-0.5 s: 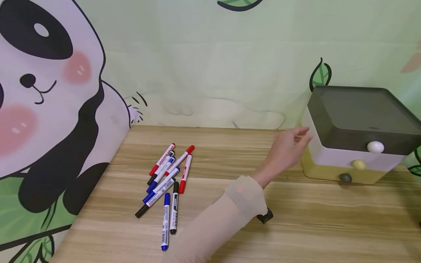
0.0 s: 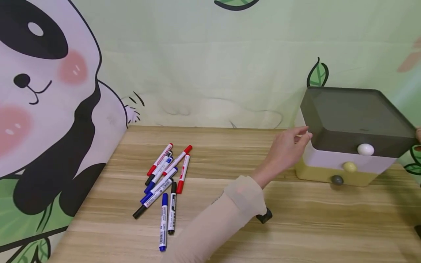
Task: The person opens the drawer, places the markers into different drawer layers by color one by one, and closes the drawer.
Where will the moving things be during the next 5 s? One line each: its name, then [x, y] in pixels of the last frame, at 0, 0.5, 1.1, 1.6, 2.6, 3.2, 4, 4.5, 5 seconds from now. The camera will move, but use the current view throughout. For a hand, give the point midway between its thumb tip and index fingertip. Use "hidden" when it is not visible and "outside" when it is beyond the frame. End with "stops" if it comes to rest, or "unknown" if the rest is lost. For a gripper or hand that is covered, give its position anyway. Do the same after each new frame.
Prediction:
three-tier drawer box: [349, 134] [342, 137] [329, 140] [318, 142] [290, 142] [277, 141] [267, 141] stops
dark gray drawer with white knob: [360, 143] [354, 146] [340, 151] [327, 153] [296, 153] [282, 153] [271, 152] stops
left hand: [300, 130] [297, 128] [288, 129] [277, 131] [249, 132] [236, 132] [227, 132] stops

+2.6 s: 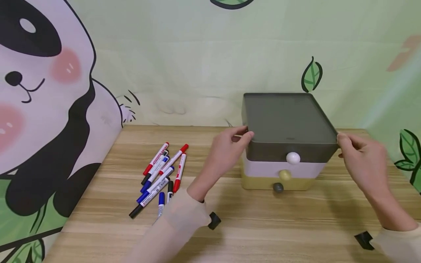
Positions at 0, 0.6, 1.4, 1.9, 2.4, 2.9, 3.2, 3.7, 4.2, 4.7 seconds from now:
three-tier drawer box: [285, 140] [273, 139] [263, 139] stops
dark gray drawer with white knob: [291, 150] [278, 150] [267, 150] [266, 150] [267, 150] [267, 150] [267, 150] [267, 150] [266, 150] [268, 154]
left hand: [246, 131] [233, 131] [223, 131] stops
right hand: [325, 136] [311, 137] [301, 138] [299, 134] [303, 132] [290, 148] [274, 156] [259, 157] [259, 157] [260, 161]

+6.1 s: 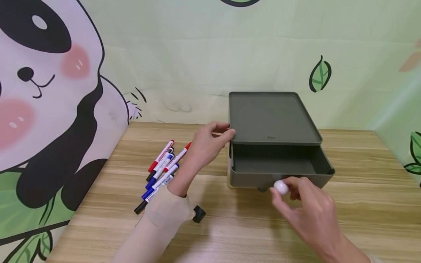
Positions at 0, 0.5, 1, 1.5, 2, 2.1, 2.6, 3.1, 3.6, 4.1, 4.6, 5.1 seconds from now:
dark gray drawer with white knob: [278, 167] [280, 172] [281, 175] [282, 179] stops
red-capped white marker: hidden hidden hidden hidden hidden hidden [185, 173] [185, 173] [185, 173] [187, 170] [192, 163] [203, 156]
right hand: [272, 184] [274, 193] [276, 202] [277, 211] stops

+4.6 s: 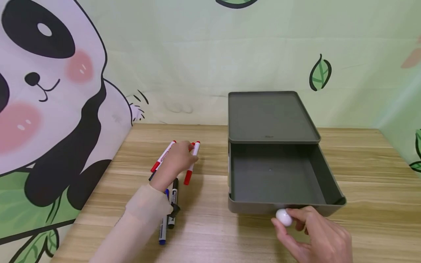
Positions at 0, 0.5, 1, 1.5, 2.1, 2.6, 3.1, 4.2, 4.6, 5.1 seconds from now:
red-capped white marker: [192, 163] [201, 156] [220, 165] [240, 174] [251, 175] [249, 180] stops
left hand: [194, 152] [206, 144] [227, 150] [244, 157] [254, 158] [252, 153] [228, 147] [182, 150] stops
right hand: [274, 211] [274, 211] [274, 212] [273, 216] [272, 219] stops

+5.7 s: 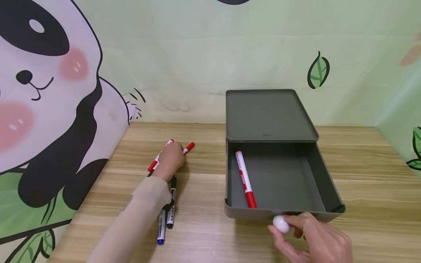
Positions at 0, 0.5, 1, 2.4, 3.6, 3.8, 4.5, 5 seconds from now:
red-capped white marker: [180, 156] [179, 156] [178, 144] [220, 175] [252, 180] [263, 179] [298, 181] [298, 181]
left hand: [180, 154] [180, 154] [181, 143] [222, 166] [250, 162] [251, 159] [194, 139] [165, 141]

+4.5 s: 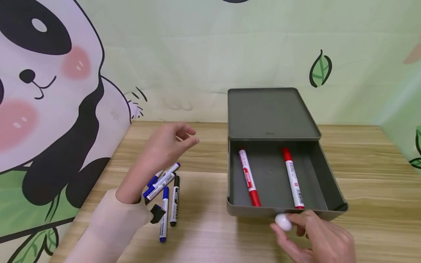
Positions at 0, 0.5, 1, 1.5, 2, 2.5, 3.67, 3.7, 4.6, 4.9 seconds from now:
red-capped white marker: [162, 154] [162, 154] [162, 154] [162, 154] [161, 153] [157, 150] [179, 152] [181, 153] [223, 176] [239, 175]
left hand: [196, 138] [167, 140] [161, 148] [162, 150] [163, 153] [161, 153] [182, 149] [183, 149] [222, 169] [237, 169]

